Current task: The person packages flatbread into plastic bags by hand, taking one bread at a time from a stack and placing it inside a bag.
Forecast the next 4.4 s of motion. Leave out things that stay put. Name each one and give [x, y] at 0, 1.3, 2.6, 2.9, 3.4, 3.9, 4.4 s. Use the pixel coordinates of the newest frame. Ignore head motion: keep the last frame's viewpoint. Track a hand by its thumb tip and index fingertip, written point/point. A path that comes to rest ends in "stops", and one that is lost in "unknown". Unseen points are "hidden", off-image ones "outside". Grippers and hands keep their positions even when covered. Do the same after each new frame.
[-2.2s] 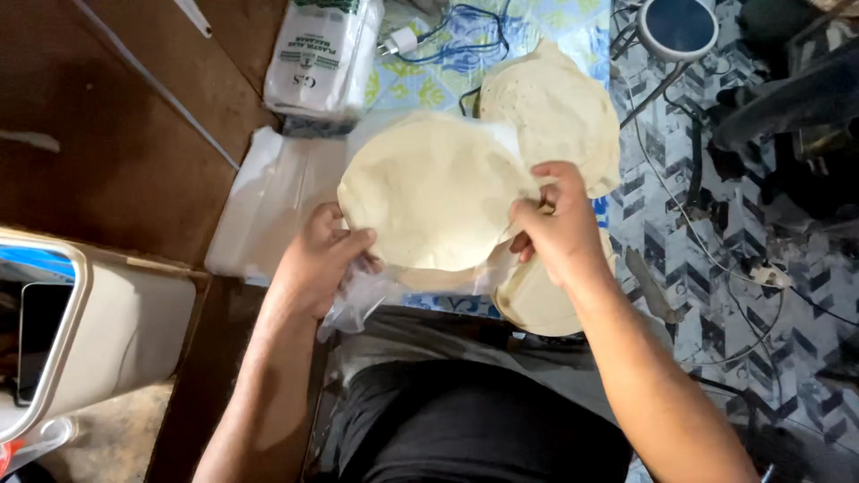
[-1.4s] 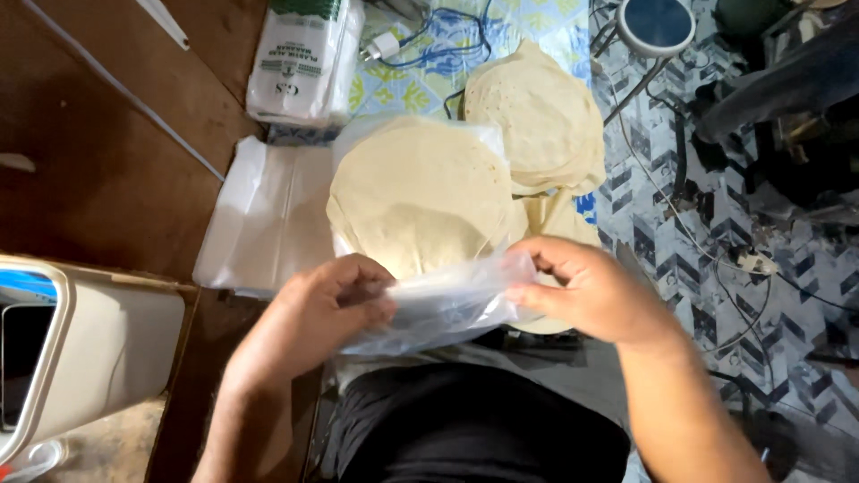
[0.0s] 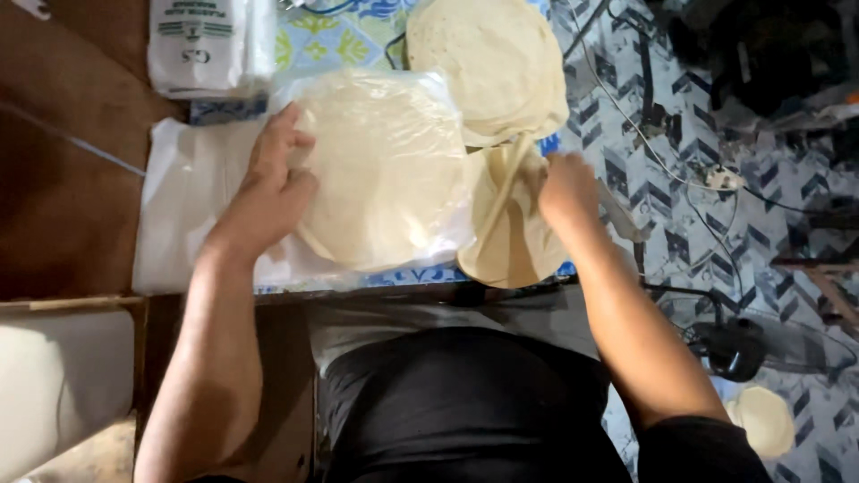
round flatbread with tiny specks: [510, 208] [390, 184] [368, 180] [360, 178] [351, 181] stops
clear plastic sheet: [378, 168] [360, 282] hidden hidden hidden hidden hidden
clear plastic sheet: hidden hidden hidden hidden [206, 213] [62, 140] [326, 99]
left hand: [304, 182]/[310, 142] [309, 196]/[241, 82] [285, 163]/[290, 149] [278, 162]/[286, 154] [245, 238]/[243, 241] [103, 210]/[80, 199] [225, 197]/[256, 202]
right hand: [539, 173]/[544, 167] [525, 175]/[545, 117] [437, 148]/[440, 128] [438, 150]/[432, 150] [578, 292]/[583, 306] [543, 394]/[523, 432] [400, 177]/[416, 170]

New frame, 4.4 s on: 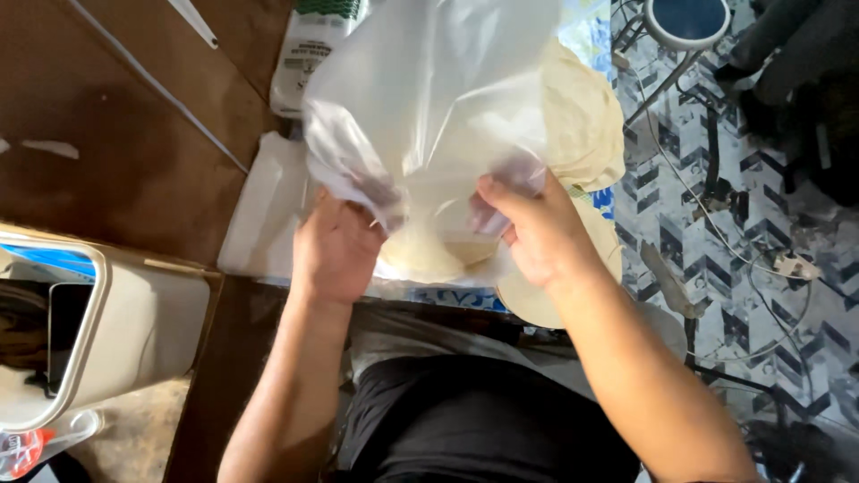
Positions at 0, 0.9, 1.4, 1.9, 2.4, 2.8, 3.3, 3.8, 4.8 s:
round flatbread with small brown spots: [544, 288] [544, 288] [544, 288] [544, 288] [544, 288] [544, 288] [561, 242] stops
clear plastic sheet: [429, 114] [432, 187] stops
crinkled clear plastic sheet: hidden hidden [578, 191] [296, 231] [338, 193] [289, 301] hidden hidden [474, 344]
left hand: [328, 184]/[354, 190] [342, 212]/[336, 197] [465, 278]/[453, 183] [259, 205]/[278, 205] [379, 237]/[354, 183] [291, 244]/[292, 256] [481, 330]/[485, 303] [494, 323]/[496, 286] [502, 297]/[502, 271]
right hand: [477, 188]/[491, 185] [527, 219]/[523, 202] [597, 265]/[601, 257] [513, 188]/[517, 164] [485, 213]/[490, 167] [523, 264]/[528, 270] [491, 294]/[501, 286] [532, 271]/[540, 260] [532, 258]/[543, 240]

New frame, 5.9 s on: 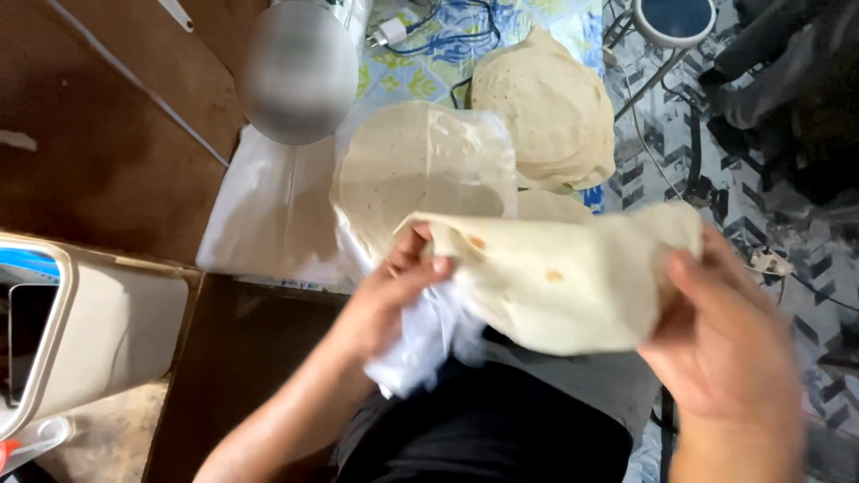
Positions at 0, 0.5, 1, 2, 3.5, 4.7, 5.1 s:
round flatbread with small brown spots: [557, 279] [423, 155] [425, 179] stops
round flatbread with three brown spots: [550, 205] [550, 205] [550, 205] [550, 205] [550, 205] [572, 239] [555, 249]
crinkled clear plastic sheet: [427, 342] [359, 264] [377, 259] [449, 162] [418, 183] stops
left hand: [439, 268]/[450, 232] [368, 199]/[349, 175] [308, 200]/[350, 172] [386, 174]/[371, 146] [330, 210]/[317, 177] [472, 324]/[478, 291] [483, 328]/[488, 285]
right hand: [678, 260]/[641, 219] [500, 170]/[515, 144] [486, 218]/[490, 185] [513, 183]/[539, 154] [516, 260]/[521, 252] [521, 277]/[523, 275] [548, 252]/[571, 233]

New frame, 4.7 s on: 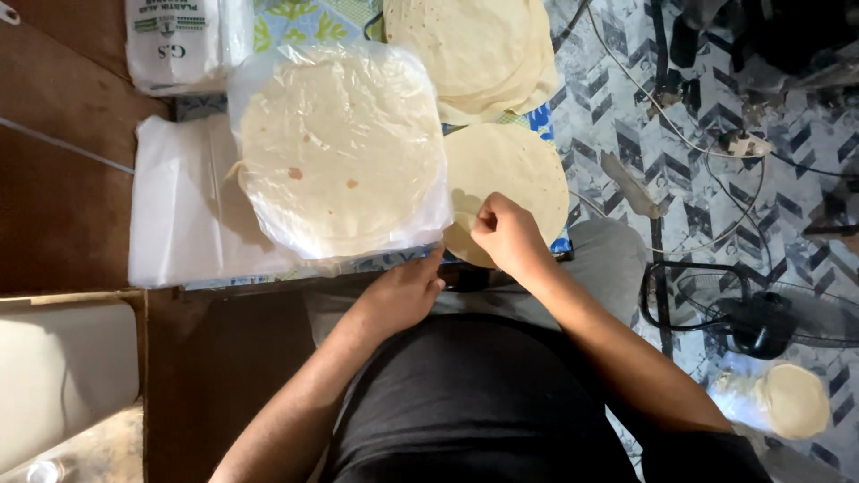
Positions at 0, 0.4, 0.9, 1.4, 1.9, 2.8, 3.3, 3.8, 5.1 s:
round flatbread with three brown spots: [503, 181] [495, 194] [659, 144] [485, 216] [333, 108] [340, 150] stops
clear plastic sheet: hidden hidden hidden hidden hidden [188, 195] [33, 121] [110, 112] [288, 162]
left hand: [439, 285]/[440, 249] [450, 287]/[449, 241] [455, 291]/[453, 256] [339, 227]/[464, 218] [285, 173]/[282, 134] [226, 220]/[222, 225] [37, 192]/[28, 188] [149, 172]/[148, 169] [197, 226]/[173, 237]
right hand: [480, 225]/[483, 222] [503, 193]/[525, 166] [711, 126]/[717, 99] [622, 178]/[553, 148] [432, 69]/[451, 83] unknown

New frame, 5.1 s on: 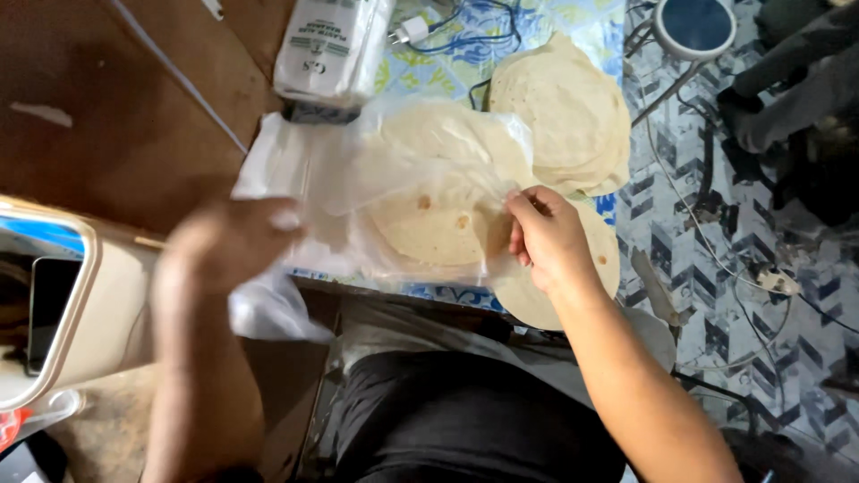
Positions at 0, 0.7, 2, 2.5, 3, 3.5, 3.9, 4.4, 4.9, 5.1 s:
round freckled flatbread: [550, 282] [550, 282] [550, 282] [595, 270] [592, 267] [588, 263] [649, 274] [754, 295] [520, 207] [458, 185]
clear plastic sheet: [396, 188] [418, 85] [451, 201] [451, 201] [451, 201] [451, 201] [451, 201] [451, 201] hidden hidden
translucent plastic sheet: [272, 309] [303, 189] [299, 342] [389, 395] [400, 386] [401, 380] [421, 377] [480, 382] [384, 319] [377, 314]
left hand: [304, 219]/[271, 221] [326, 39]/[330, 12] [335, 282]/[335, 282] [475, 341]/[491, 307] [483, 334]/[492, 304] [480, 331]/[480, 301] [499, 344]/[507, 322] [511, 270]/[566, 315] [409, 195]/[411, 157] [388, 203]/[368, 162]
right hand: [510, 196]/[509, 208] [560, 72]/[559, 88] [524, 286]/[531, 285] [495, 311]/[510, 306] [528, 287]/[534, 289] [535, 277]/[539, 260] [700, 259]/[699, 254] [837, 275]/[792, 226] [598, 173]/[590, 128] [525, 187]/[532, 164]

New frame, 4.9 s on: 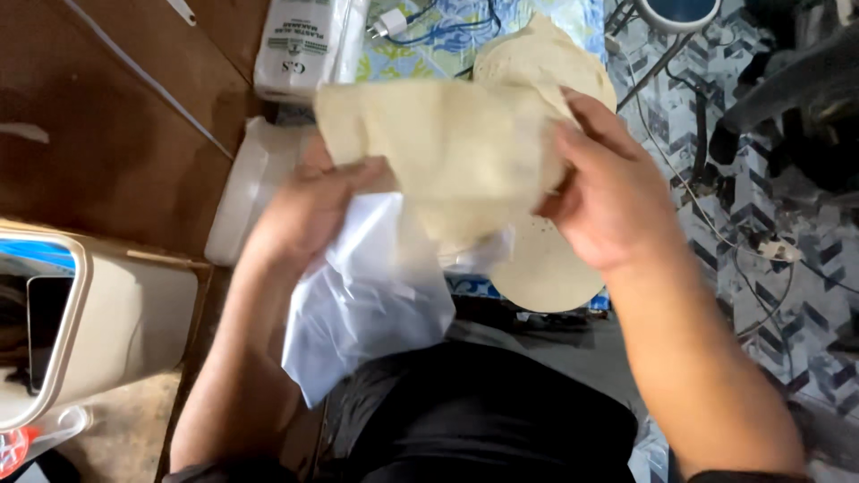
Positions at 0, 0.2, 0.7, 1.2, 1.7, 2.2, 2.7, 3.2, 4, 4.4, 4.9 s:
round freckled flatbread: [450, 150] [415, 154] stops
translucent plastic sheet: [365, 302] [363, 302] [363, 319] [451, 262] [467, 249] [461, 248] [429, 221] [421, 178] [423, 188] [413, 182] [413, 182]
left hand: [379, 176]/[381, 140] [364, 189]/[343, 152] [342, 192]/[332, 169] [389, 295]/[407, 191] [360, 198]/[364, 178] [394, 215]/[371, 206] [331, 196]/[356, 184] [350, 176]/[348, 143] [347, 177]/[343, 145] [327, 269]/[329, 267] [473, 320]/[482, 292]
right hand: [562, 139]/[554, 97] [500, 165]/[507, 142] [498, 187]/[529, 156] [503, 221]/[491, 219] [501, 201]/[505, 208] [487, 206]/[478, 217] [516, 173]/[520, 171] [510, 144]/[529, 110] [511, 183]/[514, 182] [486, 301]/[504, 280] [492, 296]/[499, 295]

